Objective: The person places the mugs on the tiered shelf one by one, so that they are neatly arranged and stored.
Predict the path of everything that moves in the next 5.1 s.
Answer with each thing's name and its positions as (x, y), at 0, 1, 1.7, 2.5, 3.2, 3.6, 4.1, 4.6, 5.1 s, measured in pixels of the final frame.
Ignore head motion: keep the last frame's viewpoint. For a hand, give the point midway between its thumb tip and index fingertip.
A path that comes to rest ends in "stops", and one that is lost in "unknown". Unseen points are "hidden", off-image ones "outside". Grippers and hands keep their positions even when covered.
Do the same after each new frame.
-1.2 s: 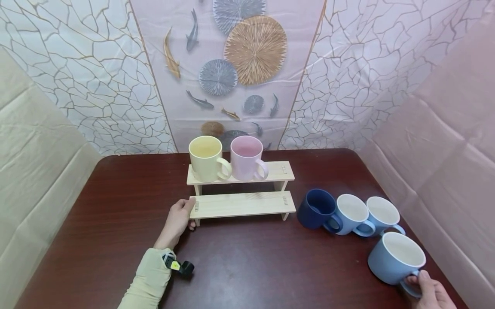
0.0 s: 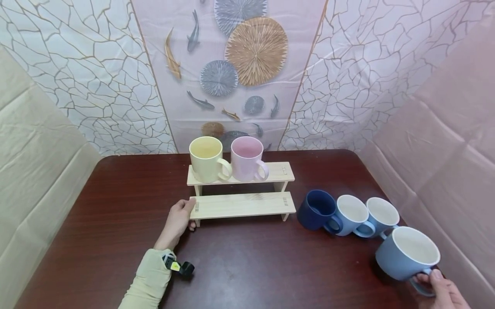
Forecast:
light blue mug: (407, 253) (358, 181) (313, 170) (294, 159) (285, 158) stops
right hand: (432, 272) (382, 195) (336, 179) (311, 167) (301, 165) (298, 165) (298, 164) (298, 164) (304, 164)

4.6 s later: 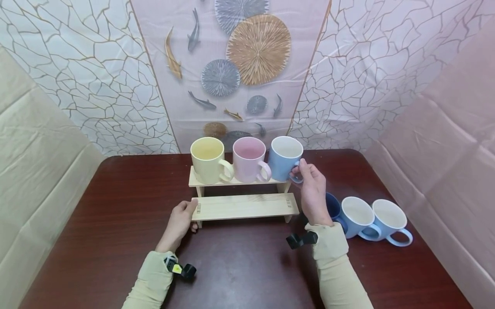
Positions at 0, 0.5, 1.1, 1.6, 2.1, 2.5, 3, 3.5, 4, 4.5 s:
navy blue mug: (333, 208) (333, 208) (333, 208) (333, 208) (333, 208) (323, 216) stops
right hand: (301, 165) (307, 165) (328, 189) (352, 217) (346, 224) (347, 225) (343, 225) (340, 225) (339, 226) (335, 226)

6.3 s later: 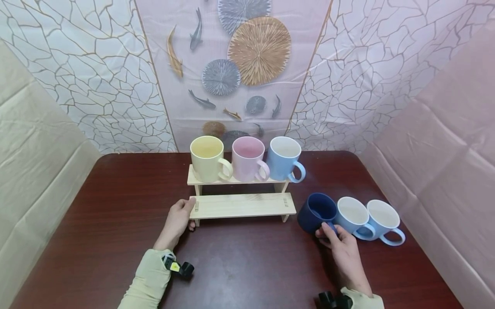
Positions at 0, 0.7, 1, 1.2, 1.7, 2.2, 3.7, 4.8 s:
navy blue mug: (317, 213) (317, 213) (317, 213) (317, 213) (316, 213) (316, 214) (294, 204) (260, 203)
right hand: (325, 224) (327, 223) (329, 224) (329, 224) (328, 224) (331, 225) (319, 220) (280, 219)

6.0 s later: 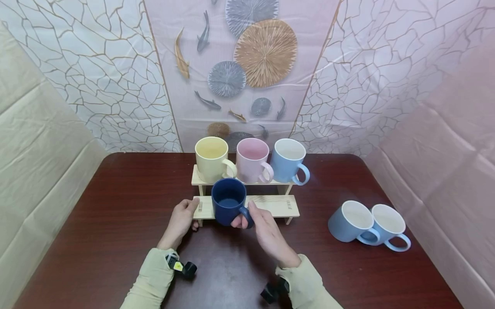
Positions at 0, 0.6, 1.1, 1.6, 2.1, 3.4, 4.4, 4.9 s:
navy blue mug: (229, 202) (218, 199) (216, 198) stops
right hand: (251, 213) (241, 210) (236, 209) (232, 209) (231, 210) (291, 208) (384, 227) (382, 229)

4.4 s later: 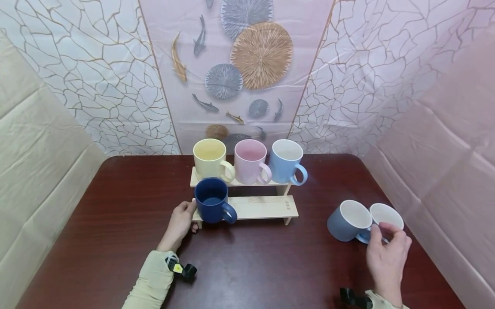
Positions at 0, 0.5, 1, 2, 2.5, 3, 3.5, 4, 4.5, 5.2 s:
light blue mug: (350, 221) (350, 221) (349, 220) (349, 223) (349, 223) (349, 223) (350, 224) (347, 223) (346, 223) (337, 216)
right hand: (382, 225) (381, 227) (379, 229) (376, 232) (370, 235) (363, 234) (361, 236) (358, 233) (360, 231) (355, 228)

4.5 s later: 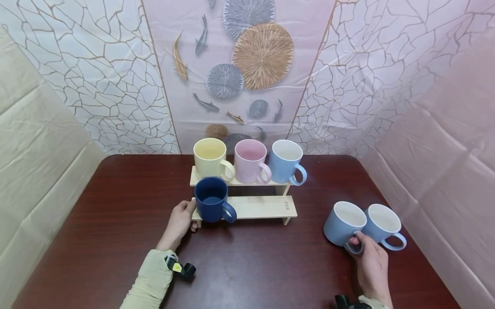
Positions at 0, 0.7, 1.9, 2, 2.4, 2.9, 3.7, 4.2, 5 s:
light blue mug: (345, 223) (336, 216) (283, 206) (280, 205) (273, 204) (267, 203) (256, 201) (253, 199) (249, 200)
right hand: (358, 232) (354, 229) (305, 218) (301, 217) (294, 216) (287, 214) (276, 210) (273, 208) (267, 209)

